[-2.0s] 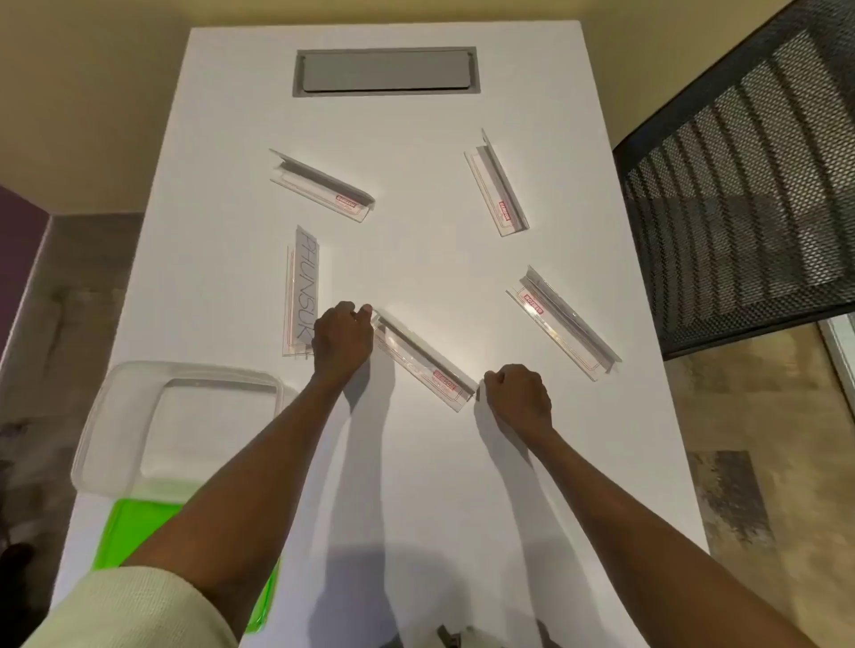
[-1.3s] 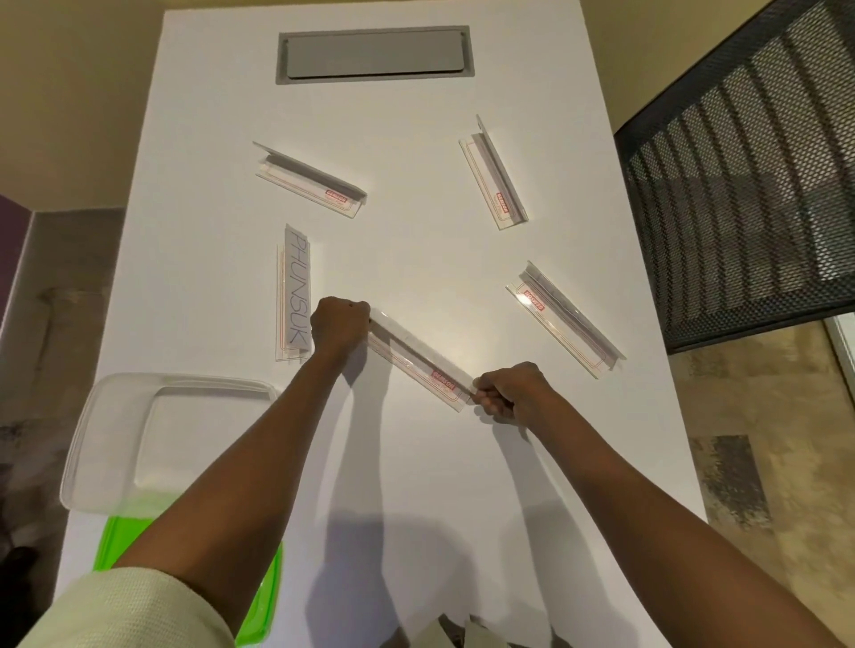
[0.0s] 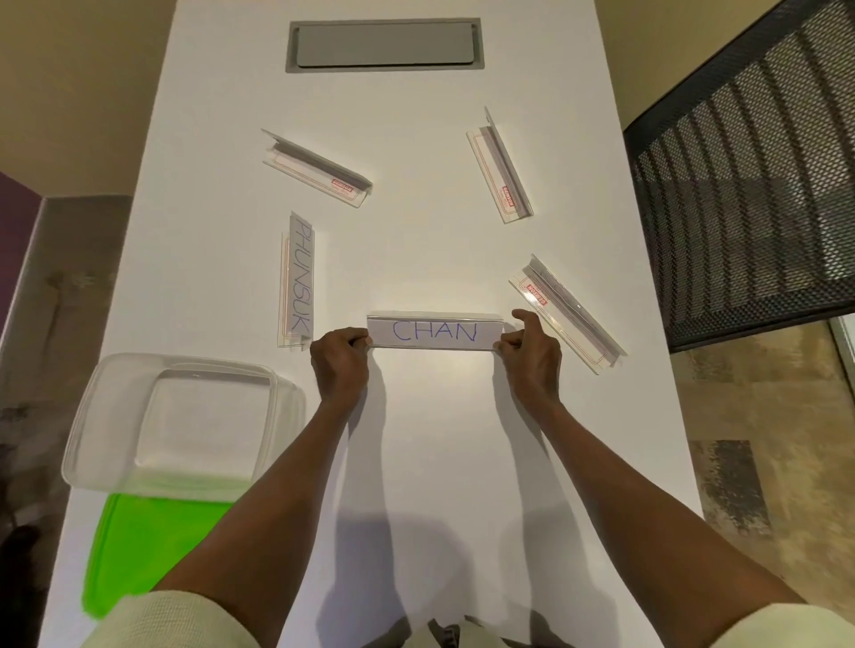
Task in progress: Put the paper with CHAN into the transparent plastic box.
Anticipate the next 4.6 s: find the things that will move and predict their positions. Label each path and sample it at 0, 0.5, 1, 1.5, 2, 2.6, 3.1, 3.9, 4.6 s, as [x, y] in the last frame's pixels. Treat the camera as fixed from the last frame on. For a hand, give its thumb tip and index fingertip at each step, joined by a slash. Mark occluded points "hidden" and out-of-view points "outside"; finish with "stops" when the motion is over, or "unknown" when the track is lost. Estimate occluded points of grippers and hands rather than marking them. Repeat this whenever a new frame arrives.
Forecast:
CHAN name card: [434, 330] [434, 332] [436, 332] [435, 331] [435, 335] [414, 336] [351, 366] [159, 424] [170, 457]
left hand: [364, 343]/[371, 343] [361, 347]/[367, 344] [372, 351]/[373, 305] [381, 339]/[381, 327] [381, 331]/[385, 320] [348, 333]/[352, 309] [284, 366]/[284, 327] [109, 428]/[108, 388] [117, 454]/[132, 417]
right hand: [502, 346]/[513, 315] [504, 353]/[510, 320] [496, 356]/[496, 314] [498, 348]/[492, 319] [501, 348]/[496, 327] [490, 341]/[493, 334] [426, 369]/[438, 356] [251, 452]/[259, 431] [231, 441]/[236, 436]

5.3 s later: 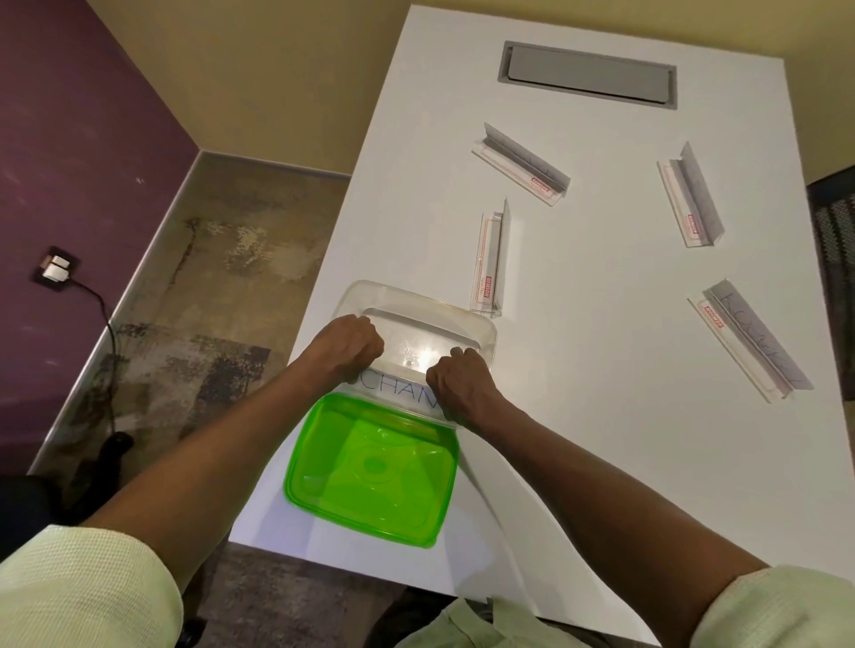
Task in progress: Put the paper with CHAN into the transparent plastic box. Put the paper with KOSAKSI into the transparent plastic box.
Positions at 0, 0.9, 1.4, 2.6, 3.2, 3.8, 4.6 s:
KOSAKSI name card: [749, 341] [749, 341] [749, 341] [749, 341] [753, 341] [748, 346] [724, 298]
left hand: [347, 359]/[357, 353] [379, 371]/[382, 335] [481, 298]/[467, 296] [711, 271]/[705, 278] [733, 261]/[727, 273] [726, 283]/[718, 286] [671, 272]/[665, 269]
right hand: [445, 376]/[445, 381] [427, 376]/[445, 368] [544, 339]/[549, 349] [837, 348]/[829, 366] [823, 374]/[818, 388] [796, 391]/[807, 395] [813, 331]/[801, 316]

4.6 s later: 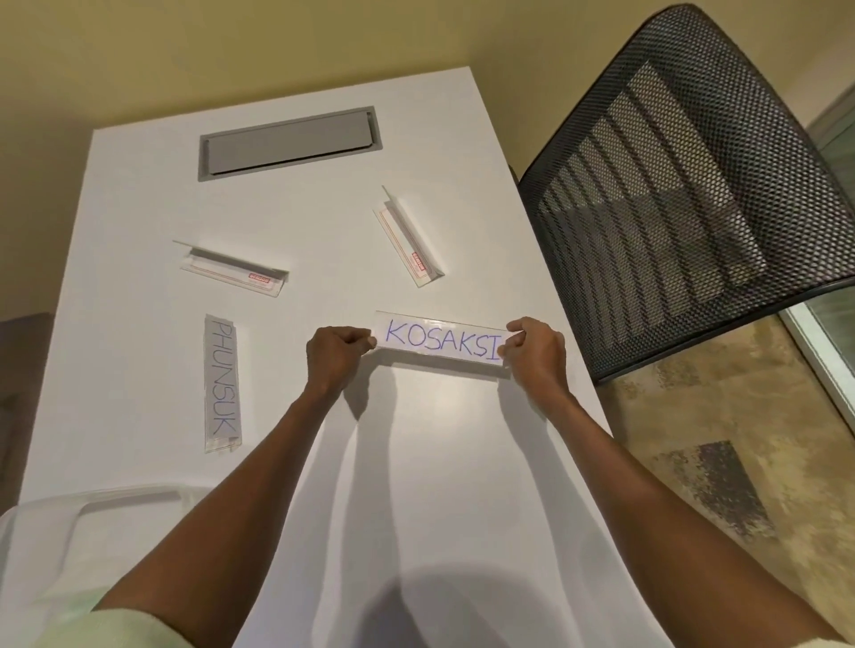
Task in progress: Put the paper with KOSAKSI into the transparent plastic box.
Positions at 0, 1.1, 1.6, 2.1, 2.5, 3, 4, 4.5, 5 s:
KOSAKSI name card: [442, 339] [427, 352] [429, 352] [431, 349] [433, 350] [416, 350] [279, 421] [163, 475] [90, 534]
left hand: [374, 341]/[372, 336] [353, 368]/[349, 367] [371, 372]/[369, 324] [376, 350]/[383, 323] [376, 344]/[386, 334] [350, 345]/[359, 344] [184, 441]/[191, 419] [60, 488]/[74, 452] outside/[3, 512]
right hand: [523, 345]/[512, 331] [495, 363]/[496, 334] [491, 363]/[487, 326] [488, 356]/[481, 333] [493, 351]/[487, 342] [471, 341]/[466, 334] [358, 412]/[343, 385] [238, 470]/[236, 459] [144, 537]/[157, 517]

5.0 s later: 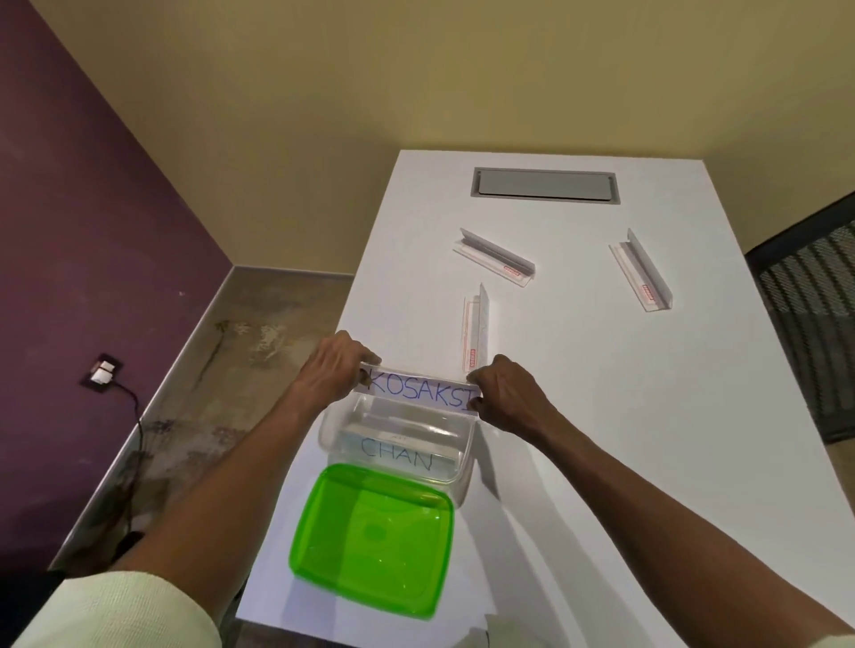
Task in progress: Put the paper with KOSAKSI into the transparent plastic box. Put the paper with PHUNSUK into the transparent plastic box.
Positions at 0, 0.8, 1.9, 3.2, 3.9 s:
KOSAKSI name card: [419, 390] [406, 405] [405, 412] [426, 419] [426, 419]
left hand: [367, 372]/[376, 354] [360, 380]/[370, 379] [365, 385]/[370, 393] [442, 347]/[451, 358] [463, 328]/[475, 330]
right hand: [477, 398]/[483, 390] [457, 395]/[459, 400] [446, 396]/[443, 413] [557, 404]/[555, 391] [561, 377]/[565, 379]

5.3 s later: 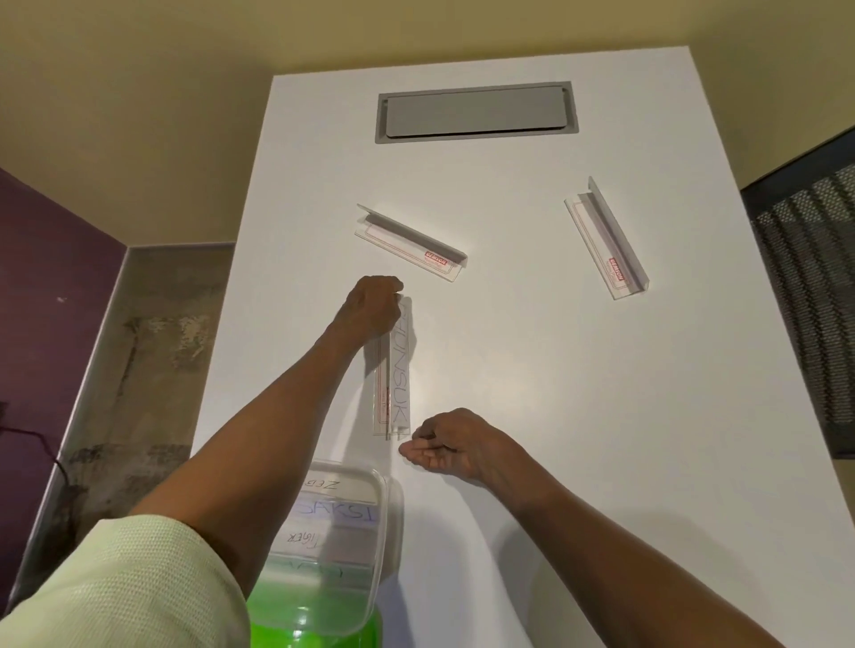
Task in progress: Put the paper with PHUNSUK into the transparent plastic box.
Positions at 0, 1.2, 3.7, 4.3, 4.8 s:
PHUNSUK name card: [393, 367] [402, 349] [501, 353] stops
left hand: [390, 295]/[395, 290] [381, 274]/[388, 268] [439, 370]/[442, 325] [432, 369]/[435, 343] [428, 358]/[430, 330]
right hand: [421, 441]/[414, 444] [428, 420]/[425, 423] [574, 367]/[565, 331] [577, 345]/[565, 346] [575, 360]/[564, 333]

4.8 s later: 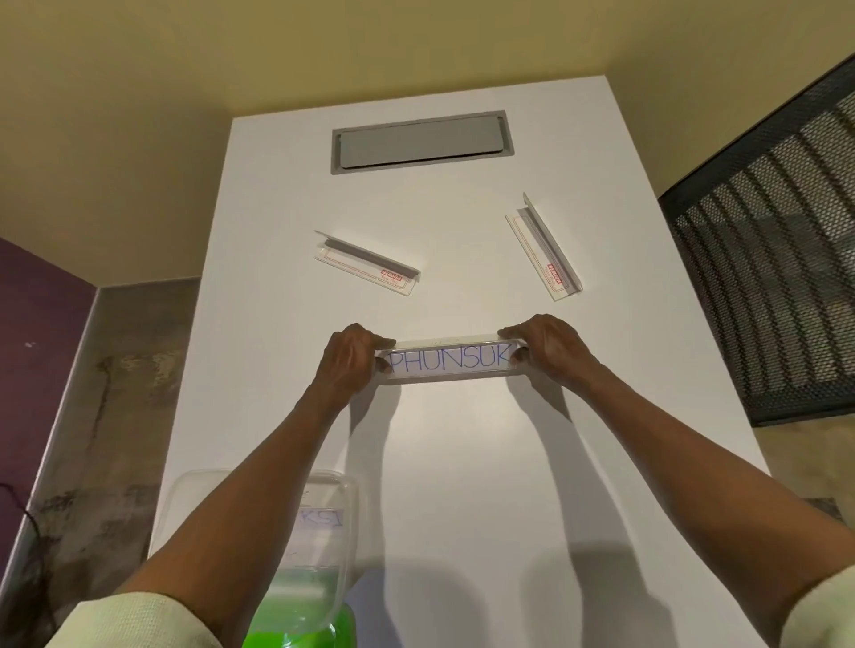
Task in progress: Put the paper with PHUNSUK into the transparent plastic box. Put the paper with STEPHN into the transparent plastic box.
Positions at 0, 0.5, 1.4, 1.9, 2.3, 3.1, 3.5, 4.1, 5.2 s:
PHUNSUK name card: [449, 357] [416, 389] [237, 553] [230, 586] [232, 593] [227, 616] [241, 600] [240, 605] [276, 638]
left hand: [385, 365]/[386, 340] [337, 379]/[343, 352] [163, 538]/[172, 489] [159, 557]/[177, 520] [164, 564]/[185, 541] [137, 628]/[149, 615] [174, 550]/[193, 545] [182, 555]/[202, 539] [334, 496]/[322, 476]
right hand: [518, 356]/[507, 333] [494, 384]/[485, 347] [340, 535]/[342, 503] [320, 571]/[319, 523] [321, 559]/[318, 531] [323, 562]/[319, 571] [314, 549]/[318, 551] [310, 560]/[314, 553] [475, 508]/[480, 528]

